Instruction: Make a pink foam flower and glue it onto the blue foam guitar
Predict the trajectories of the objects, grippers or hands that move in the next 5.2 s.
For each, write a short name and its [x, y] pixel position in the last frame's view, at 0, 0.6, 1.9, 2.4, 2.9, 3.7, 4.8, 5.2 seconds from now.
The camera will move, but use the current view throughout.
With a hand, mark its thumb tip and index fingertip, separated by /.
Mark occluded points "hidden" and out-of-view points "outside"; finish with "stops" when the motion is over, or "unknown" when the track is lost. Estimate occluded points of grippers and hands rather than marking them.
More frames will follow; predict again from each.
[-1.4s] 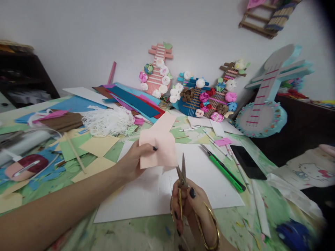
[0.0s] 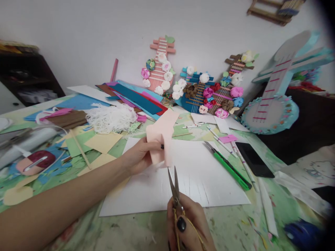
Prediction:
gold-handled scissors: [176, 202] [173, 200] [198, 191] [191, 188] [193, 183] [200, 186] stops
left hand: [164, 147]/[167, 138] [165, 146]/[167, 136] [174, 151]/[175, 143] [179, 149]/[179, 142] [179, 152]/[181, 145] [184, 152]/[181, 148] [181, 154]/[179, 153] [179, 153]/[177, 148]
right hand: [176, 215]/[169, 221] [182, 208]/[163, 213] [181, 201]/[177, 184] [174, 194]/[179, 181] [179, 189]/[183, 174] [183, 190]/[180, 180] [184, 188]/[176, 183] [180, 188]/[174, 182]

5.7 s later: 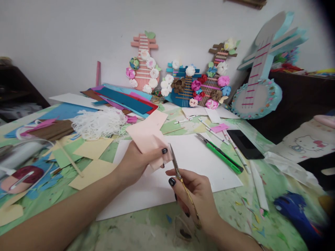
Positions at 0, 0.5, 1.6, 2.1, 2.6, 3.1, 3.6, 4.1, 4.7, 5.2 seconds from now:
pale pink paper sheet: [149, 137] [150, 137] [154, 142] [152, 139] [161, 144] [171, 151] [175, 181] [158, 137] [121, 115] [134, 130]
gold-handled scissors: [179, 177] [179, 177] [194, 151] [218, 140] [230, 151] stops
left hand: [166, 148]/[165, 142] [166, 149]/[164, 143] [164, 150]/[169, 139] [158, 147]/[161, 128] [168, 158]/[169, 146] [152, 141]/[170, 137] [143, 132]/[148, 127] [127, 118]/[127, 111] [132, 121]/[126, 106] unknown
right hand: [169, 177]/[164, 176] [170, 176]/[162, 175] [190, 157]/[188, 153] [224, 148]/[219, 143] [180, 159]/[173, 156] [194, 164]/[188, 161] [230, 207]/[226, 211] [226, 140]/[222, 140] [220, 150]/[220, 146] [238, 153]/[235, 147]

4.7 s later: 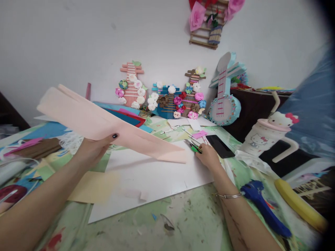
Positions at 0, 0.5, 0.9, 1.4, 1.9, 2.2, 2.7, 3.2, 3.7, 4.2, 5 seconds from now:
pale pink paper sheet: [111, 128] [121, 139] [127, 147] [135, 136] [153, 156] [152, 159] [150, 163] [154, 160] [158, 151] [157, 157] [156, 162]
right hand: [199, 152]/[199, 150] [213, 153]/[211, 149] [183, 150]/[183, 144] [202, 141]/[198, 138] [206, 142]/[202, 141] [207, 143]/[203, 141] [202, 151]/[203, 152] [200, 145]/[205, 148] [204, 141]/[206, 135] [186, 161]/[179, 155] [180, 165]/[178, 172]

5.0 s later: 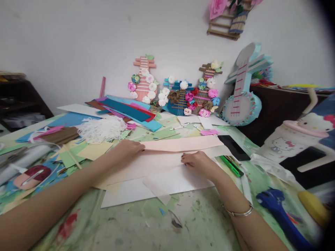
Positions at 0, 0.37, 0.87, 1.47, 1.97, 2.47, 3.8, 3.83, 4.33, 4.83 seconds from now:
green utility knife: [230, 165] [230, 165] [230, 165] [230, 165] [230, 165] [243, 165] [146, 164] [147, 163] [139, 163] [148, 157]
pale yellow paper square: [104, 183] [104, 183] [104, 183] [104, 183] [104, 183] [104, 183] [106, 178] [107, 178] [100, 172] [84, 189]
left hand: [141, 146]/[140, 150] [141, 134]/[137, 137] [142, 134]/[142, 137] [161, 197]/[162, 200] [169, 213]/[181, 211] [166, 192]/[178, 185] [114, 167]/[120, 158] [111, 169]/[116, 158] [98, 168]/[92, 169] [73, 178]/[80, 178]
right hand: [189, 163]/[187, 170] [195, 165]/[191, 169] [196, 163]/[193, 166] [199, 150]/[200, 153] [224, 159]/[230, 154] [232, 162]/[232, 156] [186, 158]/[182, 151] [183, 158]/[180, 151] [175, 161]/[179, 159] [179, 159]/[184, 153]

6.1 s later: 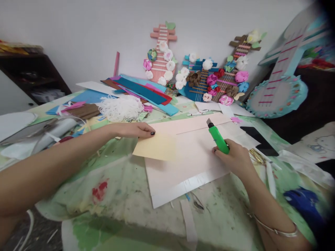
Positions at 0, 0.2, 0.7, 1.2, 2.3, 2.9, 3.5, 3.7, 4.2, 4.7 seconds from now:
pale yellow paper square: [155, 146] [162, 157] [169, 163] [169, 163] [163, 170] [160, 171] stops
left hand: [155, 137]/[151, 143] [165, 148]/[155, 146] [160, 129]/[160, 124] [161, 127]/[158, 125] [154, 201]/[174, 172] unknown

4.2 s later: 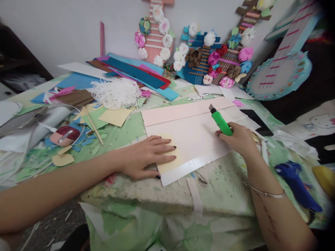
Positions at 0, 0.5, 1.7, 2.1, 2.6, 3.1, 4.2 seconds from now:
left hand: [159, 176]/[179, 159] [159, 176]/[179, 159] [159, 177]/[178, 159] [159, 176]/[178, 159] [160, 177]/[178, 159] [159, 176]/[178, 159] [164, 192]/[178, 159]

